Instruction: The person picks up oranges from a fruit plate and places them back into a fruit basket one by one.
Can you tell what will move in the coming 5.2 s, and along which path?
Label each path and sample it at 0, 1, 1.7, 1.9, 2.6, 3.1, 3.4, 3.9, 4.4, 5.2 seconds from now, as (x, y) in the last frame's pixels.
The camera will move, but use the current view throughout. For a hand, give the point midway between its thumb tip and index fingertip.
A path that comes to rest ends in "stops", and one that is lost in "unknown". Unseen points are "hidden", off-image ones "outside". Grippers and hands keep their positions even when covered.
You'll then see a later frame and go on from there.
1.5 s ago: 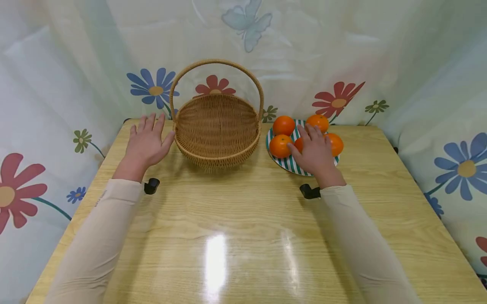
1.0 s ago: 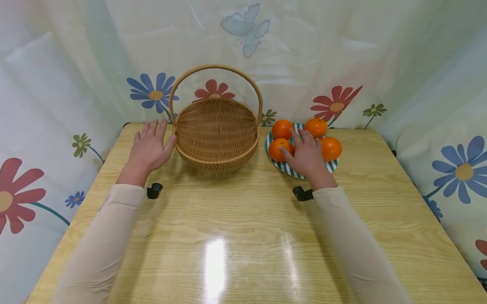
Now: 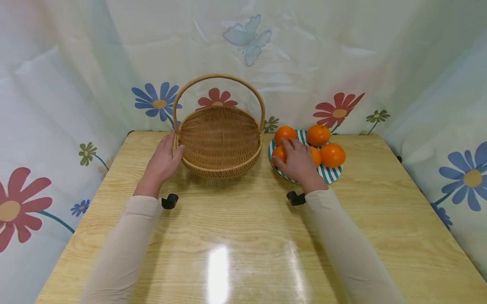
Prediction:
orange: (282, 156) (279, 155) (276, 145) (275, 142) (260, 131) (242, 132) (233, 137) (223, 145) (219, 150) (213, 153)
right hand: (288, 148) (284, 154) (282, 145) (283, 140) (269, 130) (253, 131) (244, 135) (236, 146) (234, 153) (233, 160)

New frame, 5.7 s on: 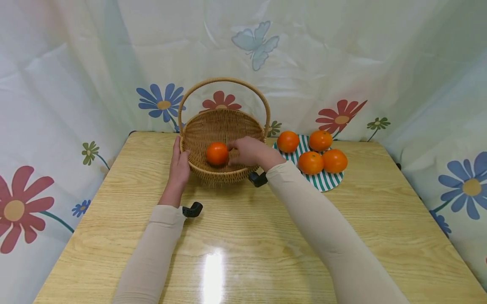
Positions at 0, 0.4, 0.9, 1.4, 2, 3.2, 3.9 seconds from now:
right hand: (238, 158) (245, 153) (261, 147) (280, 145) (294, 146) (310, 158) (312, 162)

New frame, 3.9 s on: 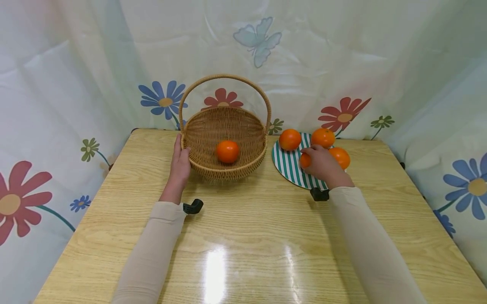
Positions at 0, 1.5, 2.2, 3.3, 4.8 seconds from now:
orange: (310, 160) (287, 142) (261, 138) (241, 145) (239, 159)
right hand: (314, 161) (291, 142) (265, 139) (247, 146) (245, 157)

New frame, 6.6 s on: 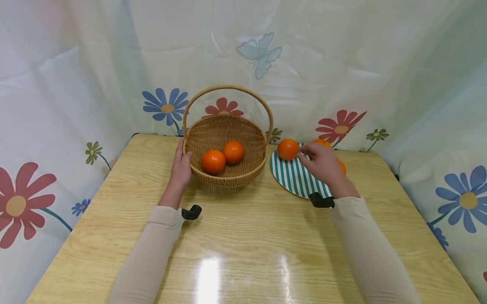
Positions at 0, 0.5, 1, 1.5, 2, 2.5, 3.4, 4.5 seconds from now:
orange: (336, 169) (333, 169) (330, 169) (330, 168) (329, 168) (327, 165) (316, 156) (299, 148)
right hand: (308, 154) (325, 155) (333, 161) (334, 166) (334, 167) (333, 163) (321, 155) (302, 148)

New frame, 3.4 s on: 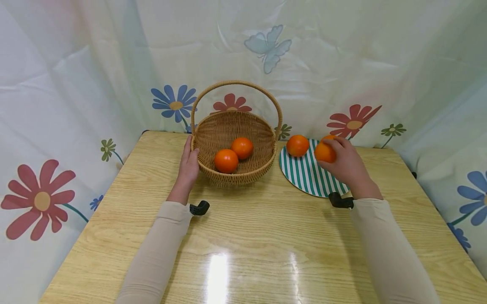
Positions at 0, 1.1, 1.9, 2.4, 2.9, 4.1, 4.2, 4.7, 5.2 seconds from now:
orange: (326, 153) (308, 146) (284, 141) (267, 141) (255, 145) (244, 163) stops
right hand: (332, 152) (312, 145) (288, 142) (273, 143) (259, 147) (259, 155) (260, 155) (274, 150) (292, 146)

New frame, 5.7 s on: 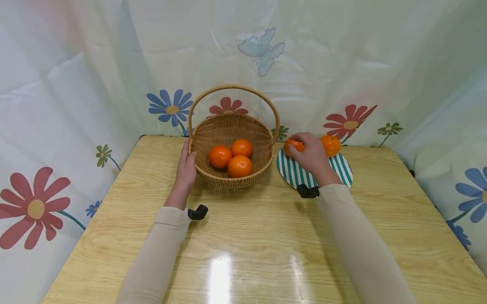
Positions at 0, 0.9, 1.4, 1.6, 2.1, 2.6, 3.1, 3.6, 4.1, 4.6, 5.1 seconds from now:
orange: (294, 148) (293, 146) (292, 145) (291, 145) (292, 145) (293, 145) (291, 145) (285, 144) (271, 144) (260, 145) (254, 145)
right hand: (300, 143) (301, 140) (299, 143) (298, 143) (299, 143) (301, 141) (298, 142) (291, 142) (277, 146) (266, 145) (261, 145)

